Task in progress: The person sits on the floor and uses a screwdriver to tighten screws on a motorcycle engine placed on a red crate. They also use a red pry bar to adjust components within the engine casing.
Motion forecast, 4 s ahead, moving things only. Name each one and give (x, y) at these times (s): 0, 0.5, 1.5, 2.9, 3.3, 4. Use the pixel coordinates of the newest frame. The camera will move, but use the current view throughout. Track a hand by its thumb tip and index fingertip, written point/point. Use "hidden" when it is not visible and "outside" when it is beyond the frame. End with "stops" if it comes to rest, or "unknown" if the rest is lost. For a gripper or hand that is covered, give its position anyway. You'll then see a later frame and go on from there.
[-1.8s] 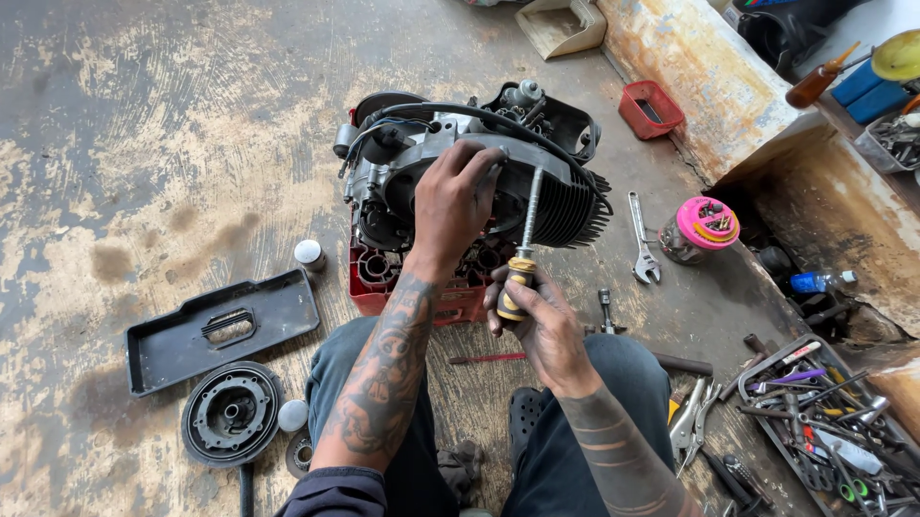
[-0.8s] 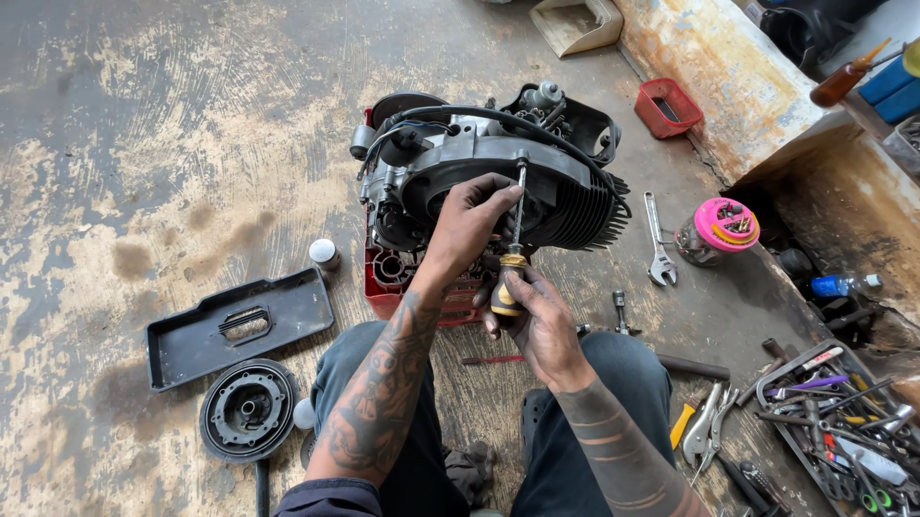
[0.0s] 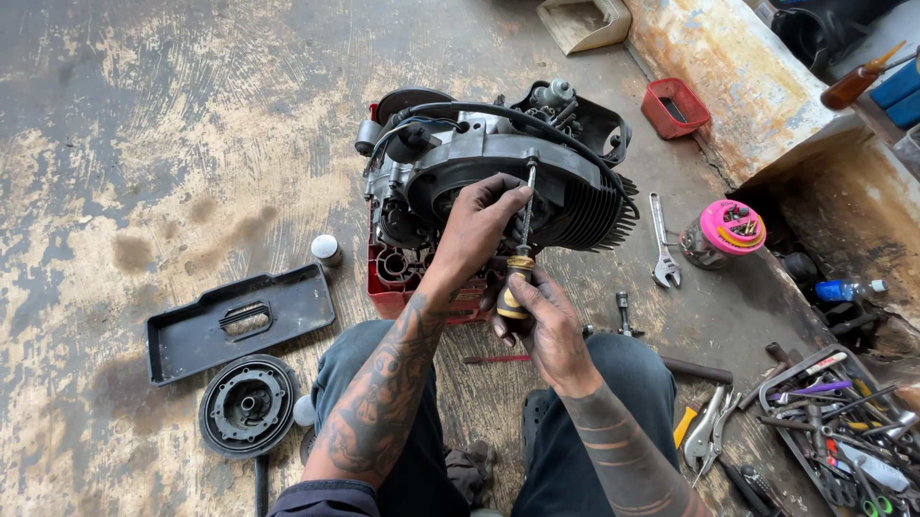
left hand: (524, 188)/(531, 196) (526, 187)/(532, 195) (531, 191)/(545, 201) (549, 209)/(541, 216) (541, 194)/(527, 202) (538, 190)/(537, 202)
right hand: (514, 278)/(498, 280) (522, 277)/(506, 283) (549, 259)/(519, 278) (546, 261)/(517, 270) (532, 259)/(507, 265) (553, 254)/(517, 262)

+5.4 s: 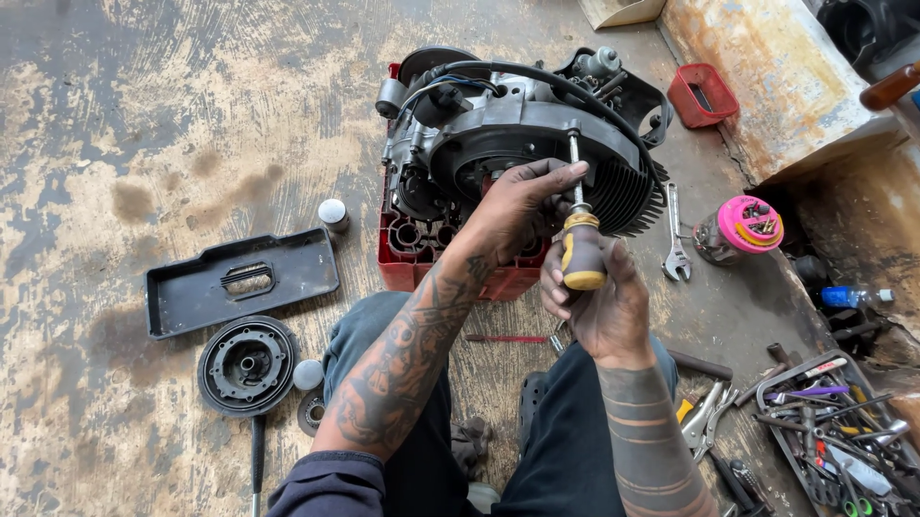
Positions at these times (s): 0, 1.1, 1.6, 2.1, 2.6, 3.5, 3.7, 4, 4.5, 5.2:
yellow and black screwdriver: (579, 215) (577, 221) (568, 221) (560, 218) (567, 220) (575, 216) (564, 217) (564, 220) (569, 225) (573, 213)
left hand: (587, 167)/(583, 180) (587, 167)/(580, 179) (580, 171)/(580, 179) (581, 169)/(570, 182) (580, 173)/(571, 183) (577, 180)/(579, 189) (574, 175)/(567, 187) (574, 172)/(562, 184) (582, 180)/(568, 189) (552, 147)/(560, 109)
right hand: (621, 241)/(562, 245) (601, 234)/(561, 241) (600, 230)/(554, 238) (574, 238)/(539, 238) (615, 227)/(554, 237) (601, 226)/(556, 238) (612, 223)/(578, 222) (582, 234)/(570, 223) (531, 252)/(588, 196) (596, 233)/(574, 230)

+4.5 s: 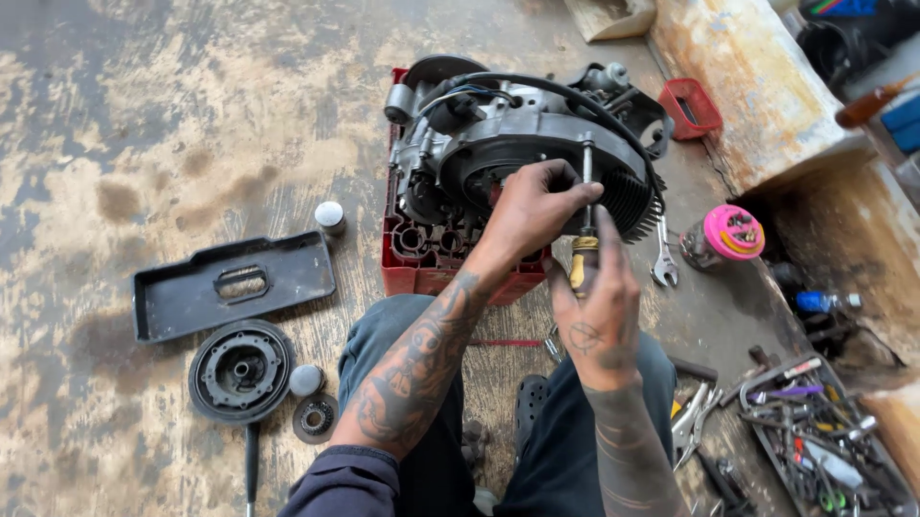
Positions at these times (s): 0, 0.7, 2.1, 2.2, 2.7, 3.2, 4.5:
yellow and black screwdriver: (586, 233) (588, 221) (575, 212) (586, 211) (587, 228) (563, 233) (571, 229)
left hand: (599, 189)/(584, 198) (568, 157)/(579, 122) (573, 158)/(580, 131) (572, 160)/(579, 130) (568, 158)/(576, 129) (574, 148)/(581, 129) (568, 157)/(575, 132)
right hand: (551, 258)/(607, 205) (610, 241)/(589, 237) (548, 226)/(568, 198) (568, 224)/(605, 171) (605, 236)/(593, 202) (557, 252)/(552, 245) (584, 234)/(578, 209)

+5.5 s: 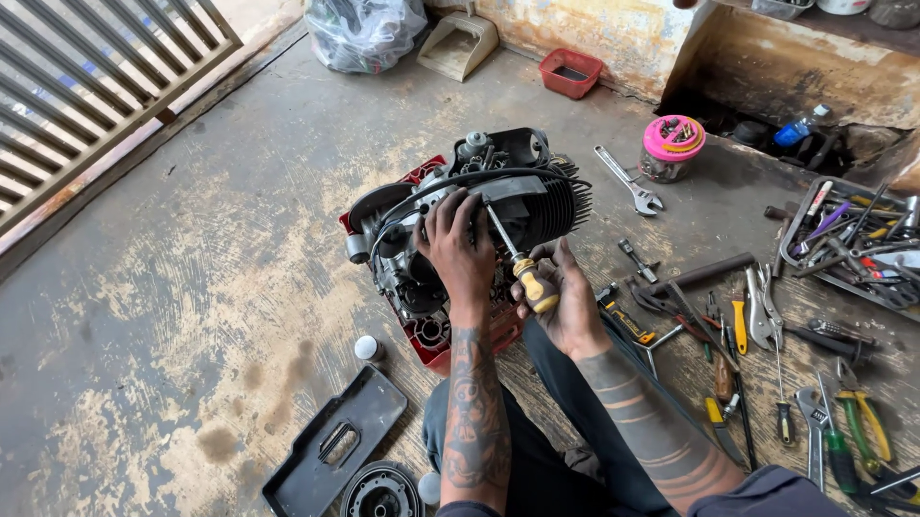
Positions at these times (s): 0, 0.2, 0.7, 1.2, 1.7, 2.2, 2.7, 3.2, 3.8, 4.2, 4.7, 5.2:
yellow and black screwdriver: (519, 260) (506, 262) (515, 267) (512, 262) (512, 258) (517, 257) (528, 265) (652, 303) (827, 347) (852, 365) (887, 379) (860, 326)
left hand: (482, 208)/(477, 196) (484, 210)/(478, 198) (483, 212)/(476, 199) (479, 212)/(477, 197) (480, 211)/(476, 196) (481, 213)/(474, 194) (488, 241)/(479, 200) (475, 321)/(445, 285) (434, 440)/(408, 425) (414, 494)/(401, 482) (491, 468)/(482, 453) (539, 370)/(532, 357)
right hand: (560, 240)/(532, 257) (508, 294)/(516, 263) (531, 267)/(517, 245) (509, 274)/(504, 242) (526, 261)/(510, 229) (542, 255)/(540, 270) (548, 256)/(548, 270) (680, 286)/(665, 296) (813, 321)/(846, 267) (840, 341)/(857, 306) (902, 382)/outside (882, 351)/(913, 323)

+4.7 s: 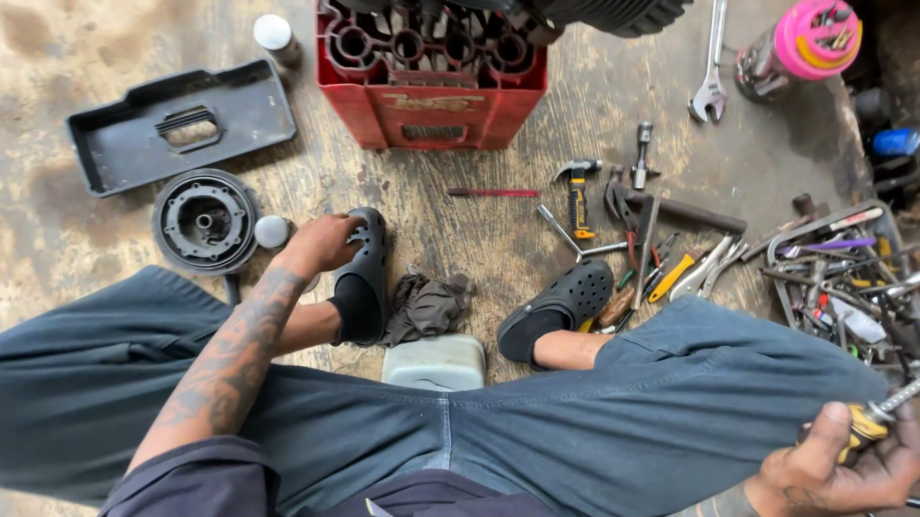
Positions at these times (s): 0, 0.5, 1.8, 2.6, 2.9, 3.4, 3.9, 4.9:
yellow and black screwdriver: (874, 415) (885, 386) (614, 283) (462, 225) stops
thin red brush-like tool: (494, 192) (494, 192) (314, 135) (338, 115) (425, 104) outside outside (550, 40)
left hand: (359, 246)/(359, 227) (472, 192)/(474, 175) (302, 111)/(318, 80) (342, 78)/(357, 39) (427, 41)/(442, 5) outside outside (476, 10)/outside
right hand: (836, 413)/(907, 416) (846, 377)/(911, 373) (611, 309)/(603, 271) (445, 189)/(456, 156) (418, 153)/(408, 131) (517, 32)/(497, 49) (593, 8)/(590, 18) (540, 84)/(522, 105)

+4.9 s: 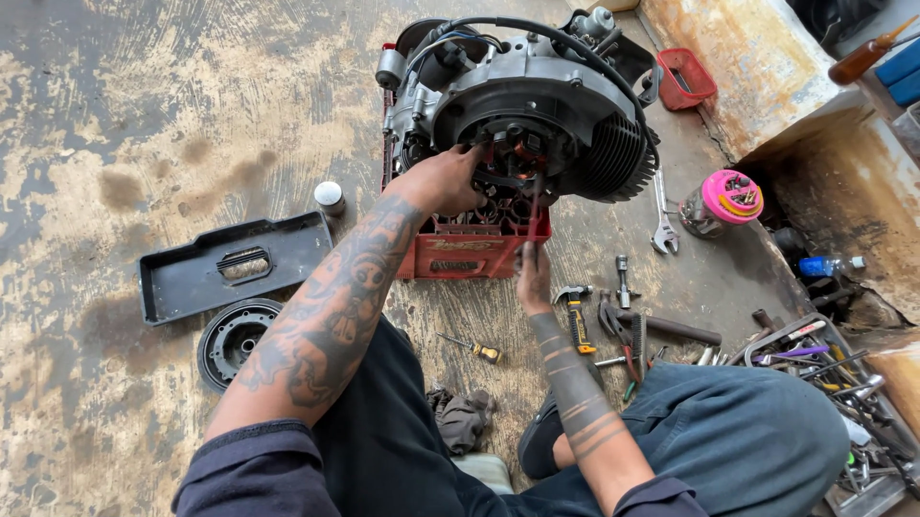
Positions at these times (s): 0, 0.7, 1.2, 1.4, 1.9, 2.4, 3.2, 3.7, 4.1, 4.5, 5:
thin red brush-like tool: (535, 213) (491, 206) (480, 191) (476, 180) (457, 192) (480, 174) (431, 194) (434, 218) (448, 224) (521, 226) (685, 168)
left hand: (488, 201)/(480, 150) (459, 201)/(448, 160) (432, 193)/(424, 174) (423, 194)/(417, 173) (404, 210)/(393, 191) (410, 206)/(399, 190) (383, 210)/(367, 181) (345, 204)/(325, 156) (398, 187)/(388, 145) (419, 187)/(407, 171) (429, 186)/(406, 158)
right hand: (530, 241)/(517, 255) (498, 233)/(491, 254) (481, 224)/(471, 243) (476, 206)/(459, 223) (453, 226)/(444, 246) (479, 207)/(464, 230) (437, 223)/(432, 252) (435, 242)/(429, 265) (450, 249)/(447, 272) (531, 241)/(532, 256) (688, 206)/(672, 225)

